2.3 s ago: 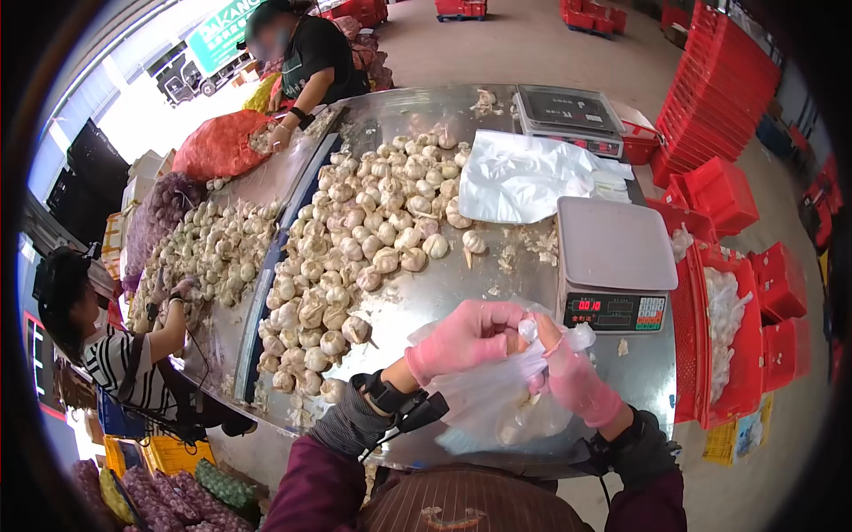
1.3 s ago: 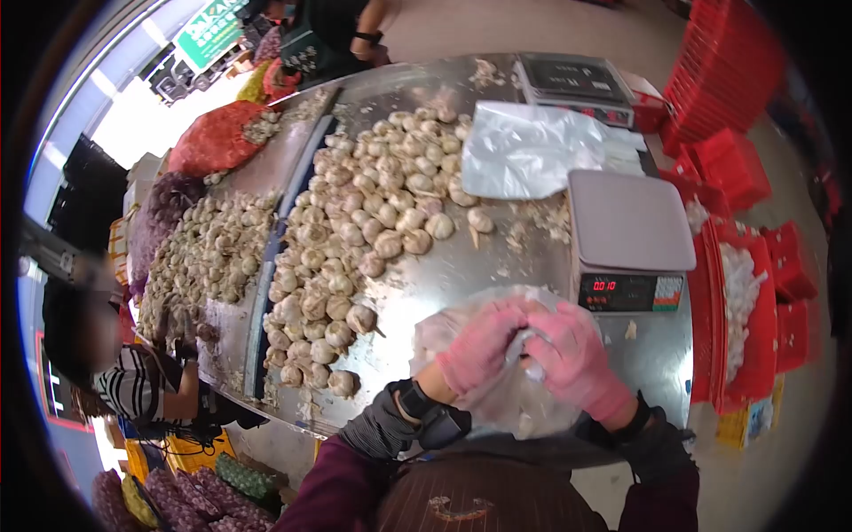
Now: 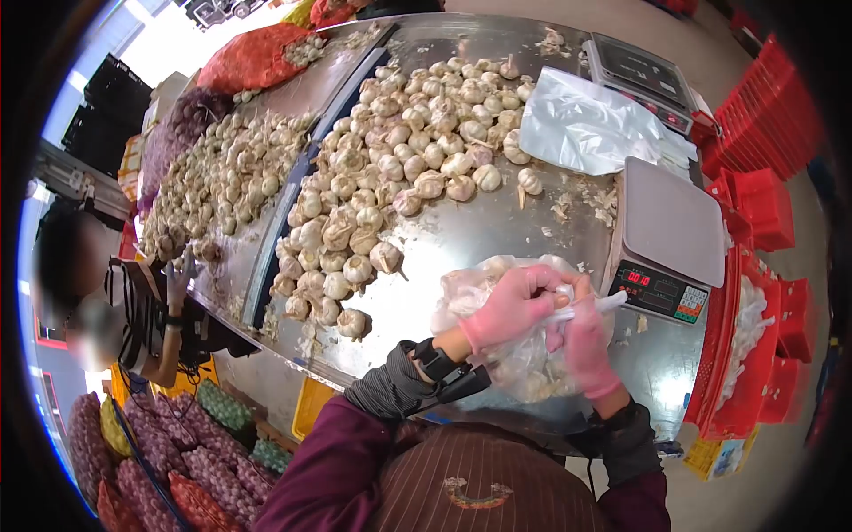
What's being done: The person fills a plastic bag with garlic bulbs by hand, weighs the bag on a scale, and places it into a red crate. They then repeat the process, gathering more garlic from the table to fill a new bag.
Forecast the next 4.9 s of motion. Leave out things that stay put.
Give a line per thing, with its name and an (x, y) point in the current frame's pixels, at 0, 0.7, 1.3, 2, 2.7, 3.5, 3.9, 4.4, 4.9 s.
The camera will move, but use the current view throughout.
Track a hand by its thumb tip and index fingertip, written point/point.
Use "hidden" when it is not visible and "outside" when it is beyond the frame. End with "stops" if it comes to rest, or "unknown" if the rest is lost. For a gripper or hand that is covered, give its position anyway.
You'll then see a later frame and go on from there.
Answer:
filled plastic bag of garlic: (513, 332) (543, 325) (528, 327) (529, 331) (533, 331) (535, 324) (543, 333) (545, 439) outside
left hand: (559, 303)/(564, 301) (514, 209)/(521, 224) (510, 298)/(524, 274) (552, 271)/(565, 284) (564, 295)/(573, 280) (547, 244)/(554, 227) (577, 336)/(587, 324) (598, 530)/(565, 467) outside
right hand: (574, 295)/(570, 277) (523, 369)/(533, 352) (558, 302)/(558, 289) (548, 321)/(546, 316) (549, 333)/(553, 317) (519, 392)/(522, 385) (649, 355)/(640, 351) (683, 428)/(652, 425) outside

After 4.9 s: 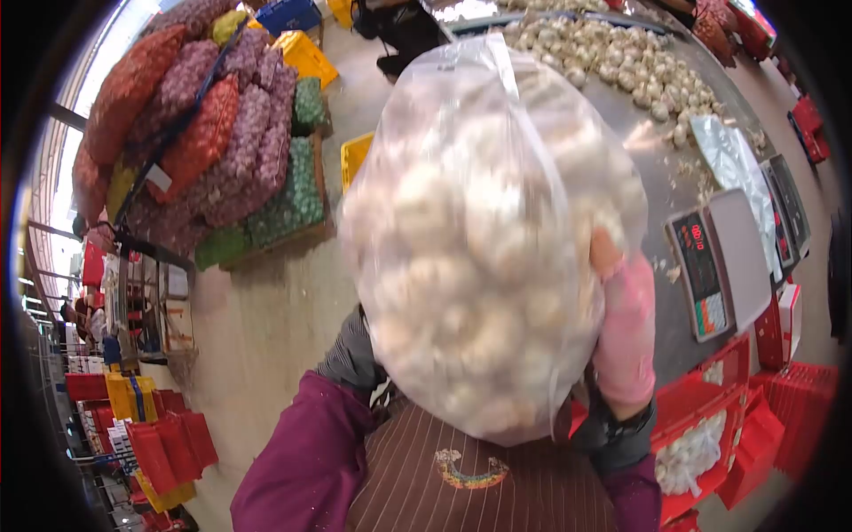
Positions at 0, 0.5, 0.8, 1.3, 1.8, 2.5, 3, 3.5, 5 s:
filled plastic bag of garlic: (490, 239) (392, 352) (563, 414) (650, 497) (644, 499) (648, 491) stops
clear plastic bag: (732, 173) (732, 173) (732, 173) (732, 173) (732, 173) (732, 173) (737, 175) (735, 181) outside
left hand: (383, 178)/(397, 160) (345, 429)/(380, 409) (572, 485)/(596, 462) (675, 506)/(683, 502) (651, 516)/(659, 511) (471, 235)/(479, 234) (430, 91)/(435, 93) (585, 14)/(583, 17) outside
right hand: (596, 231)/(579, 218) (498, 405)/(477, 384) (630, 493)/(619, 458) outside outside (704, 289)/(695, 287) (707, 128)/(710, 136) (720, 135)/(715, 136) (551, 2)/outside

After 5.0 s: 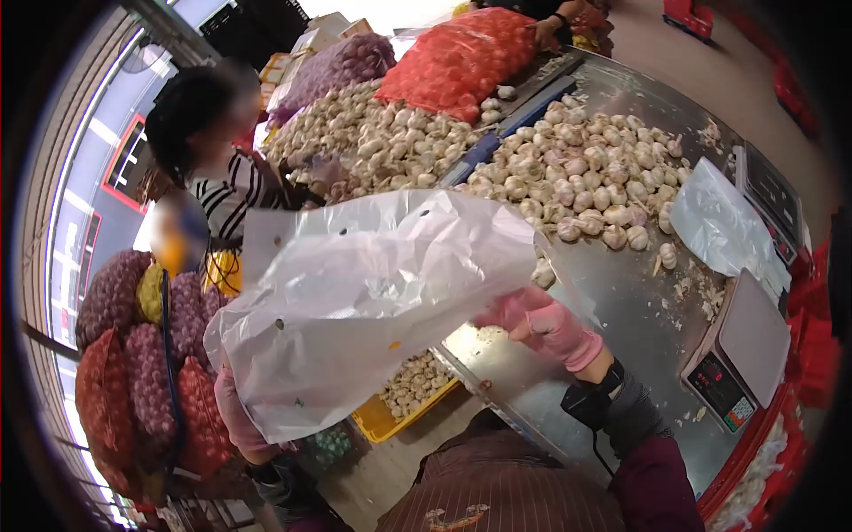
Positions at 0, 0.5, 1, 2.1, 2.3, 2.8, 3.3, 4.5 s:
clear plastic bag: (373, 299) (336, 379) (531, 379) (613, 368) (607, 373) stops
garlic bulb: hidden hidden hidden hidden hidden (527, 251) (531, 257) (603, 336)
garlic bulb: (542, 273) (542, 273) (542, 273) (542, 273) (542, 273) (548, 273) (566, 272) (630, 349)
left hand: (229, 354)/(252, 340) (258, 388)/(242, 380) (480, 342)/(482, 341) (531, 356)/(553, 339) (554, 359)/(587, 344) (537, 265)/(533, 246) (530, 263)/(531, 242) (608, 346)/(620, 328)
right hand: (512, 323)/(475, 283) (355, 341)/(354, 348) (567, 374)/(578, 390) (705, 355)/(712, 351) (628, 393)/(637, 362) (553, 286)/(554, 261) (576, 252)/(562, 252) (638, 342)/(642, 324)

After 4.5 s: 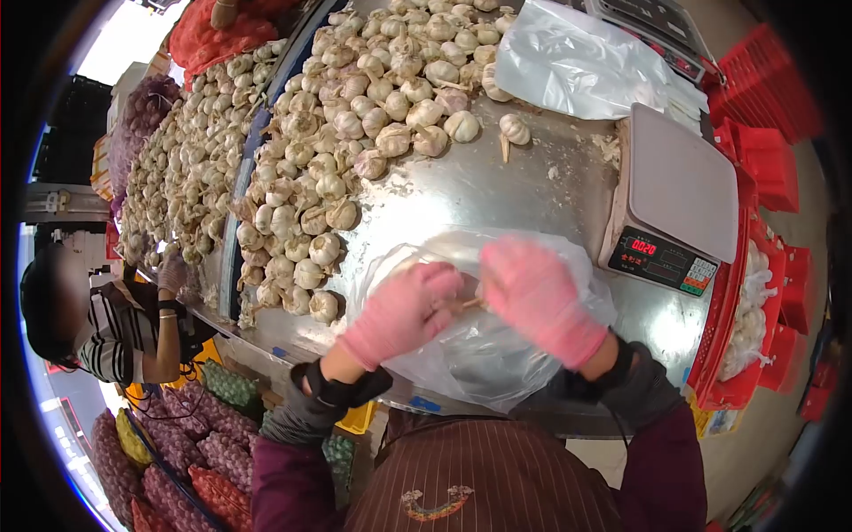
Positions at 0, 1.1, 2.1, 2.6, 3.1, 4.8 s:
garlic bulb: hidden hidden (253, 336) (260, 387) (424, 354) hidden
garlic bulb: hidden hidden (293, 294) (272, 377) (473, 335) hidden
garlic bulb: hidden hidden hidden (293, 301) (293, 301) (325, 380)
garlic bulb: hidden hidden (307, 276) (307, 276) (307, 276) (374, 374)
left hand: (450, 308)/(457, 277) (455, 271)/(456, 254) (247, 339)/(254, 312) (277, 391)/(244, 367) (430, 379)/(423, 338) (305, 375)/(331, 363)
right hand: (492, 285)/(489, 256) (481, 302)/(481, 272) (290, 280)/(283, 282) (284, 388)/(254, 357) (477, 345)/(464, 314) (363, 376)/(354, 355)

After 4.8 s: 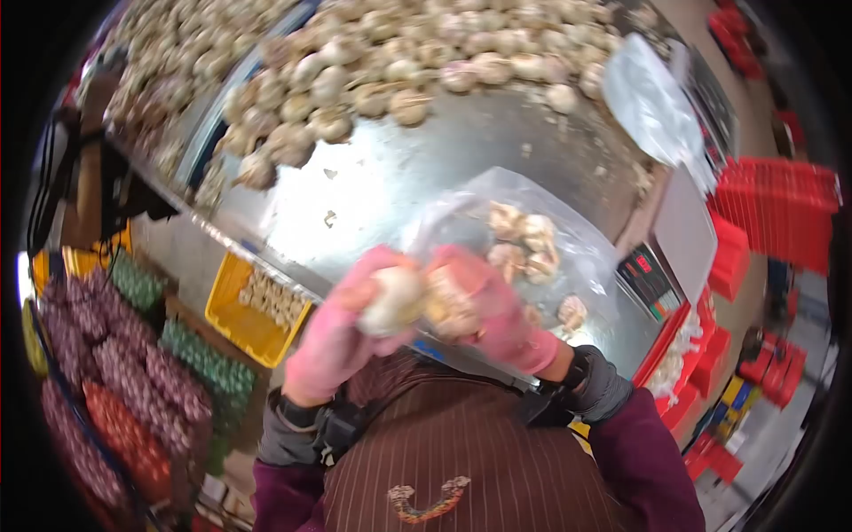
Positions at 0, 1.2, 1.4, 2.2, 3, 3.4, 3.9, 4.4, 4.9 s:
garlic bulb: (391, 299) (631, 364) (632, 354) hidden hidden hidden hidden hidden hidden
large white garlic bulb: hidden hidden hidden (282, 141) (215, 284) (195, 361) (442, 288) hidden hidden
garlic bulb: hidden hidden hidden (322, 122) (265, 274) (216, 347) (492, 296) (589, 260) hidden
left hand: (377, 286)/(408, 275) (628, 388)/(643, 334) (631, 379)/(652, 326) (226, 261)/(212, 245) (214, 326)/(203, 239) (204, 389)/(176, 320) (448, 332)/(456, 263) (496, 189)/(510, 161) (337, 189)/(341, 164)
right hand: (443, 303)/(428, 272) (636, 382)/(643, 345) (638, 367)/(627, 329) (338, 134)/(333, 106) (274, 310)/(251, 246) (225, 353)/(198, 330) (487, 320)/(479, 274) (581, 267)/(592, 238) (396, 116)/(383, 98)

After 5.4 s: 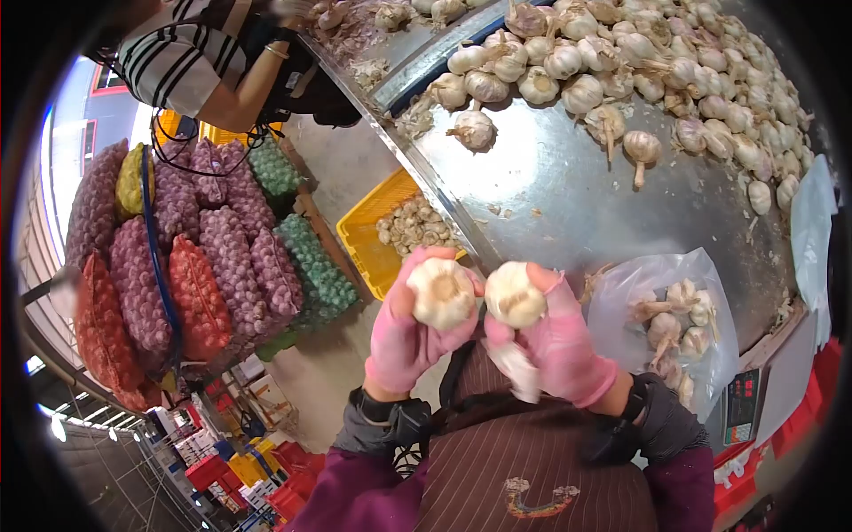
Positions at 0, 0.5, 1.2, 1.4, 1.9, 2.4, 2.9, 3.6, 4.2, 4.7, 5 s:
clear plastic bag: (663, 332) (663, 332) (663, 332) (663, 332) (663, 332) (663, 332) (663, 332) (663, 332) (662, 350) (687, 353) (693, 343)
garlic bulb: (442, 293) (573, 278) (379, 268) hidden hidden hidden hidden hidden hidden hidden hidden
garlic bulb: (515, 294) (572, 336) (440, 334) (469, 365) (523, 401) (628, 397) (688, 412) hidden hidden hidden hidden
garlic bulb: (473, 129) (476, 117) (307, 216) (392, 285) (485, 340) (614, 331) (704, 384) hidden hidden hidden hidden
garlic bulb: (642, 149) (642, 149) (642, 149) (642, 149) (642, 149) (663, 170) (695, 365) (683, 355) hidden hidden hidden
garlic bulb: hidden hidden hidden hidden hidden hidden (604, 121) (604, 121) (604, 121) (604, 121) (605, 104)
left hand: (398, 283)/(455, 249) (487, 139)/(494, 119) (360, 269)/(310, 173) (418, 326)/(377, 245) (467, 323)/(482, 303) (661, 176)/(671, 163) (704, 361)/(709, 359) (693, 366)/(700, 339) (622, 368)/(654, 355) (644, 300)/(670, 271) (608, 148)/(617, 108)
right hand: (539, 260)/(494, 287) (610, 262)/(548, 258) (416, 281)/(446, 228) (452, 316)/(427, 269) (483, 379)/(458, 313) (636, 362)/(633, 310) (698, 397)/(722, 381) (674, 409)/(680, 386) (668, 385)/(684, 362) (738, 350)/(749, 333) (693, 154)/(696, 136)

